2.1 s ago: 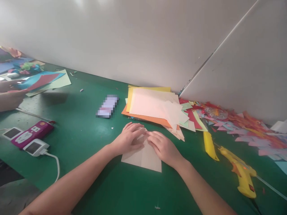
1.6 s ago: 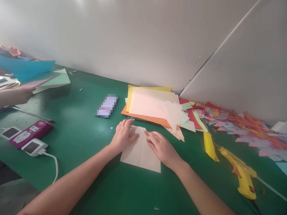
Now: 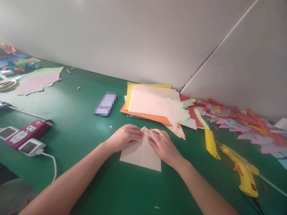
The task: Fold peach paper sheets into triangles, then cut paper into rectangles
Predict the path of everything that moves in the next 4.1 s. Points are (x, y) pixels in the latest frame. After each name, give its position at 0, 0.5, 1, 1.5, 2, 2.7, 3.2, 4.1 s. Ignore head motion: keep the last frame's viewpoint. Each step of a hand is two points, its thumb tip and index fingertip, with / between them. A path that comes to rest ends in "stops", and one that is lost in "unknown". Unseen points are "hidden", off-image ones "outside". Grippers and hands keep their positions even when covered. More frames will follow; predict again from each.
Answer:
left hand: (140, 138)/(143, 143) (139, 141)/(144, 143) (139, 141)/(144, 144) (140, 143)/(143, 144) (140, 143)/(143, 146) (141, 143)/(142, 145) (141, 143)/(143, 146) (139, 145)/(142, 146)
right hand: (150, 140)/(144, 129) (150, 141)/(143, 139) (150, 142)/(141, 139) (150, 142)/(141, 138) (150, 142)/(141, 138) (148, 140)/(140, 135) (148, 140)/(141, 135) (148, 140)/(142, 137)

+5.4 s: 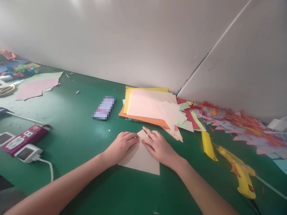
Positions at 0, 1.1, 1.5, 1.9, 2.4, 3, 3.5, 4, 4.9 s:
left hand: (137, 143)/(140, 143) (140, 139)/(142, 140) (141, 140)/(140, 141) (140, 139)/(143, 137) (140, 139)/(144, 135) (141, 141)/(145, 139) (142, 140)/(143, 140) (142, 141)/(143, 140) (137, 139)/(137, 142)
right hand: (146, 142)/(145, 145) (145, 145)/(141, 143) (146, 145)/(141, 142) (146, 145)/(139, 143) (148, 148)/(137, 142) (148, 148)/(145, 151) (155, 140)/(147, 139) (148, 134)/(142, 132) (156, 146)/(154, 138)

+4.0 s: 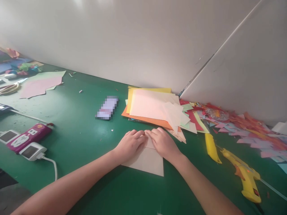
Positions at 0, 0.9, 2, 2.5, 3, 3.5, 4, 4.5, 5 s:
left hand: (146, 142)/(146, 140) (140, 139)/(140, 143) (151, 154)/(151, 146) (151, 156)/(154, 142) (151, 157)/(153, 141) (150, 156)/(153, 141) (151, 157)/(152, 140) (151, 156)/(151, 139) (150, 156)/(150, 141)
right hand: (151, 135)/(145, 133) (160, 148)/(157, 140) (158, 136)/(157, 132) (160, 137)/(156, 134) (159, 142)/(152, 139) (161, 143)/(150, 140) stops

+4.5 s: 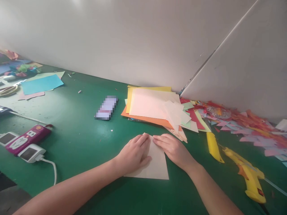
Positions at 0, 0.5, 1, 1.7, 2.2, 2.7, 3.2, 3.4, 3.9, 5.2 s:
right hand: (162, 144)/(151, 140) (161, 144)/(151, 141) (161, 144)/(151, 141) (161, 144)/(151, 141) (162, 144)/(151, 141) (158, 145)/(152, 144) (155, 139)/(145, 134) (154, 139)/(144, 133) (170, 146)/(156, 140) (153, 152)/(150, 145)

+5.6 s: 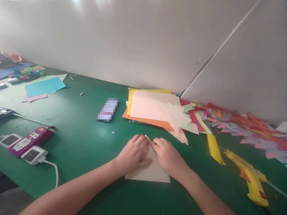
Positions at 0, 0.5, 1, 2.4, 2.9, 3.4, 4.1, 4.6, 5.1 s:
left hand: (151, 159)/(151, 144) (134, 138)/(135, 132) (134, 138)/(136, 138) (135, 139)/(137, 142) (134, 141)/(136, 145) (133, 141)/(135, 146) (134, 142)/(140, 145) (134, 142)/(140, 144) (133, 141)/(137, 147)
right hand: (156, 148)/(146, 141) (152, 143)/(146, 138) (154, 144)/(144, 136) (153, 144)/(144, 134) (153, 144)/(143, 135) (154, 144)/(144, 135) (154, 144)/(143, 136) stops

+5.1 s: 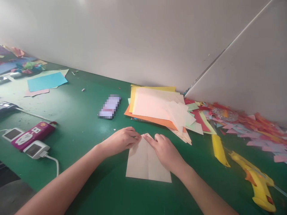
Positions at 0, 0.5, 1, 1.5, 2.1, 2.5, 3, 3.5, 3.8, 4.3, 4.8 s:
left hand: (135, 140)/(139, 146) (136, 141)/(138, 148) (134, 140)/(141, 144) (136, 141)/(145, 141) (133, 142)/(141, 144) (127, 140)/(130, 144) (137, 139)/(135, 140) (143, 144)/(146, 146) (143, 142)/(145, 145) stops
right hand: (156, 143)/(144, 135) (157, 143)/(146, 134) (157, 143)/(146, 134) (159, 145)/(146, 134) (160, 145)/(145, 135) (161, 146)/(145, 134) (158, 144)/(145, 133) (155, 142)/(148, 136) (158, 144)/(147, 135) (157, 144)/(147, 134) (154, 142)/(149, 129)

